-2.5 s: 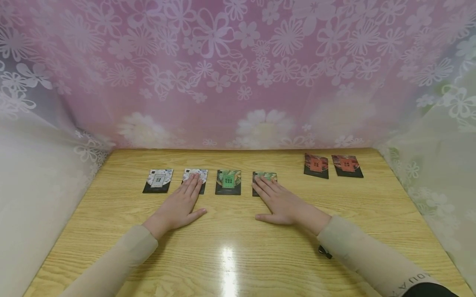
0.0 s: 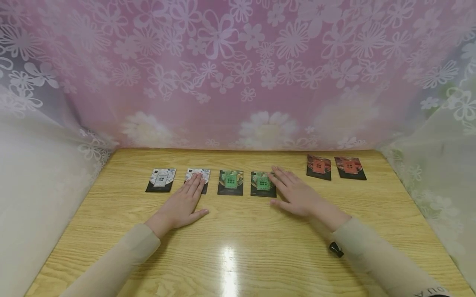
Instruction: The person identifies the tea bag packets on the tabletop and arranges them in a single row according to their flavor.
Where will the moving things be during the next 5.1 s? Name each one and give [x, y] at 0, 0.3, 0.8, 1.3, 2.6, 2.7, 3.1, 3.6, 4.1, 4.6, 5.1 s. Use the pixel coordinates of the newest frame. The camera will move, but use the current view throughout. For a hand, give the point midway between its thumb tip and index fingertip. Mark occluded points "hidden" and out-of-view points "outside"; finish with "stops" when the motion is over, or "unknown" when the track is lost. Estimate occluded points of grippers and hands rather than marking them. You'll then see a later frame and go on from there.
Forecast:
red and black tea bag packet: [319, 167] [319, 167] [319, 167] hidden [309, 175] [309, 175] [307, 178] [303, 180] [301, 183] [299, 185] [298, 187]
right hand: [274, 187] [292, 180] [314, 175] unknown

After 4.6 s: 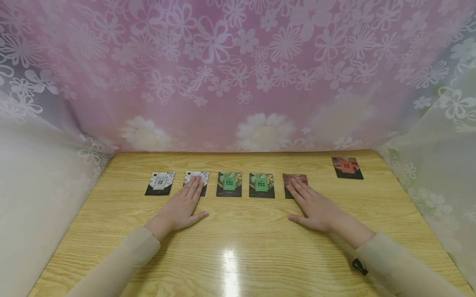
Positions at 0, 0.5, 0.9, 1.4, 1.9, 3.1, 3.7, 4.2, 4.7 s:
red and black tea bag packet: [347, 167] [347, 167] [347, 167] [347, 167] [347, 167] [347, 167] [346, 167] [343, 169] [336, 173]

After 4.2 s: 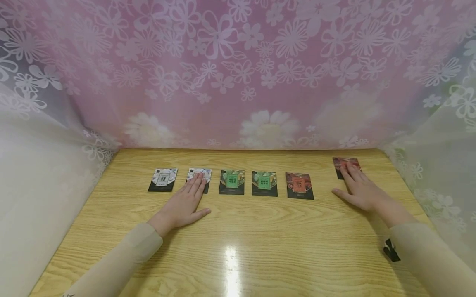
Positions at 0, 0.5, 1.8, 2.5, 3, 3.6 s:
red and black tea bag packet: [347, 168] [340, 173] [332, 184] stops
right hand: [342, 177] [335, 183] [324, 195] unknown

